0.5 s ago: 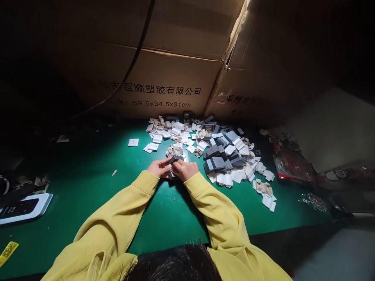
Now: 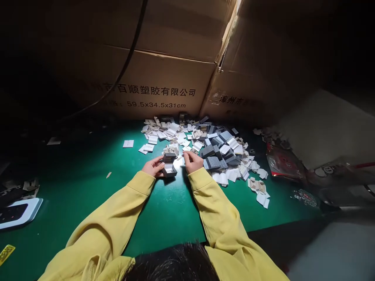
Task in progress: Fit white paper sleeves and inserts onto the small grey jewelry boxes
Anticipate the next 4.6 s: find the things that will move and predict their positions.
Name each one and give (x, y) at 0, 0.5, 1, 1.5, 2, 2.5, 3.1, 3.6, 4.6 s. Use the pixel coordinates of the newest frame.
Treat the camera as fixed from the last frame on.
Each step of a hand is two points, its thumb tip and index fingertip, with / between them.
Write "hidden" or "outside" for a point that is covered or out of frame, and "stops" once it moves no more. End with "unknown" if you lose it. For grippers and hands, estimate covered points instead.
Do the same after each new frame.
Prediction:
small grey jewelry box: (169, 165) (171, 167) (171, 167) (169, 166) (170, 167) (172, 168) (173, 170) (167, 171) (161, 171)
white paper insert: (186, 153) (186, 155) (187, 157) (181, 154) (171, 160) (172, 161) (180, 160) (176, 158) (175, 158)
right hand: (183, 155)/(179, 154) (186, 158)/(183, 154) (187, 161)/(185, 149) (185, 155)/(180, 151) (173, 162)/(170, 161) (174, 161)/(170, 160) (178, 160)/(174, 156) (178, 157)/(175, 154) (175, 157)/(175, 162)

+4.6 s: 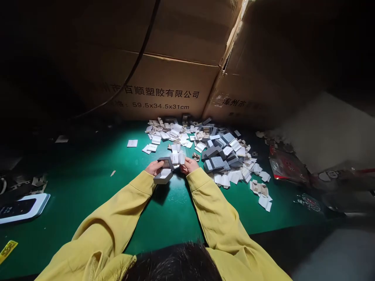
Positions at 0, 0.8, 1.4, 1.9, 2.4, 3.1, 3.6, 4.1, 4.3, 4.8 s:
right hand: (178, 158)/(178, 163) (177, 162)/(177, 151) (174, 166)/(173, 156) (172, 168)/(172, 154) (175, 167)/(172, 157) (175, 166)/(173, 155) (175, 161)/(176, 154) (176, 160)/(179, 152) (178, 158)/(181, 151) (178, 159)/(182, 151)

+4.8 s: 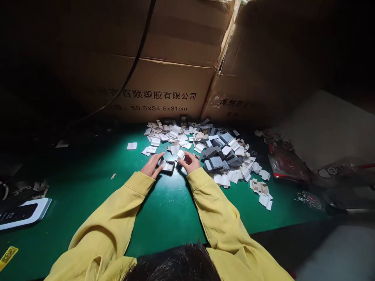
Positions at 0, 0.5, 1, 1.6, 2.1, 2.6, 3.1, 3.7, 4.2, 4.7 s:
white paper insert: (180, 155) (170, 161) (170, 163) (169, 164) (169, 164) (168, 164) (169, 164) (167, 164) stops
left hand: (163, 165)/(166, 153) (167, 169)/(168, 155) stops
right hand: (178, 160)/(181, 152) (169, 169)/(169, 157) (172, 172)/(172, 159) (173, 171)/(170, 163) (175, 174)/(170, 164) (174, 173)/(171, 165) (174, 172)/(172, 172) (167, 172)/(168, 163) (169, 172)/(167, 167) (168, 174)/(168, 168)

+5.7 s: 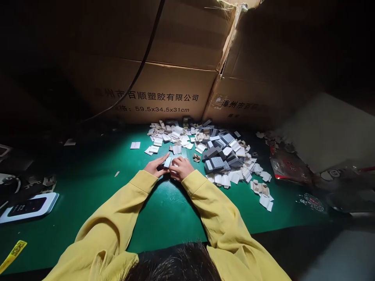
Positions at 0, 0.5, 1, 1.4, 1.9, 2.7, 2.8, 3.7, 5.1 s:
white paper insert: (168, 162) (167, 163) (169, 167) (169, 167) (168, 167) (169, 166) (169, 168) (177, 164) (180, 168)
left hand: (170, 169)/(171, 155) (171, 168)/(173, 157) (168, 161)/(170, 156) (167, 160)/(169, 155) (164, 160)/(168, 155) (171, 162)/(174, 158) (169, 161)/(172, 158) (168, 158)/(168, 161) unknown
right hand: (169, 173)/(169, 170) (169, 172)/(168, 169) (168, 175)/(169, 166) (167, 174)/(169, 167) (166, 176)/(168, 168) (169, 176)/(169, 172) (168, 176)/(168, 170) (180, 166)/(179, 154) (178, 163)/(180, 166)

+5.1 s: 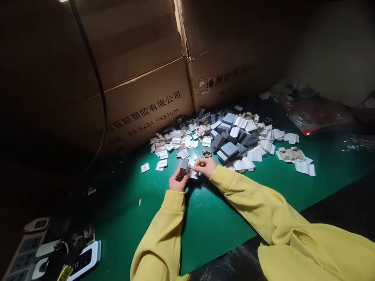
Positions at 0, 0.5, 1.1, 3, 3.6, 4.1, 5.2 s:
small grey jewelry box: hidden (192, 172) (188, 169) (202, 148) stops
small grey jewelry box: hidden hidden hidden hidden (165, 176) (185, 168) (188, 169)
white paper insert: (184, 154) (184, 154) (184, 154) (184, 154) (183, 155) (194, 161) (188, 165)

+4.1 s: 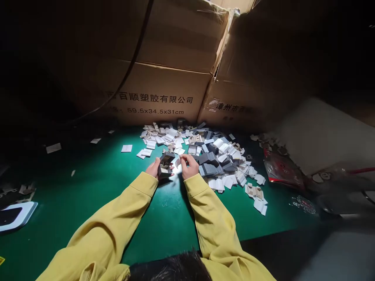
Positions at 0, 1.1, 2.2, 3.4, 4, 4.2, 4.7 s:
small grey jewelry box: (166, 165) (169, 167) (165, 163) (158, 161) (165, 166) (165, 167) (166, 169)
white paper insert: (178, 162) (171, 163) (164, 163) (172, 161) (169, 166) (168, 165) (167, 169)
left hand: (160, 156)/(168, 157) (165, 157)/(170, 159) (158, 154)/(162, 159) (152, 154)/(161, 157) (161, 159)/(167, 161) stops
right hand: (182, 158)/(179, 158) (171, 164)/(169, 164) (165, 164)/(166, 162) (174, 161)/(174, 159) (174, 161)/(169, 157) (173, 162)/(169, 161) (172, 161)/(168, 161)

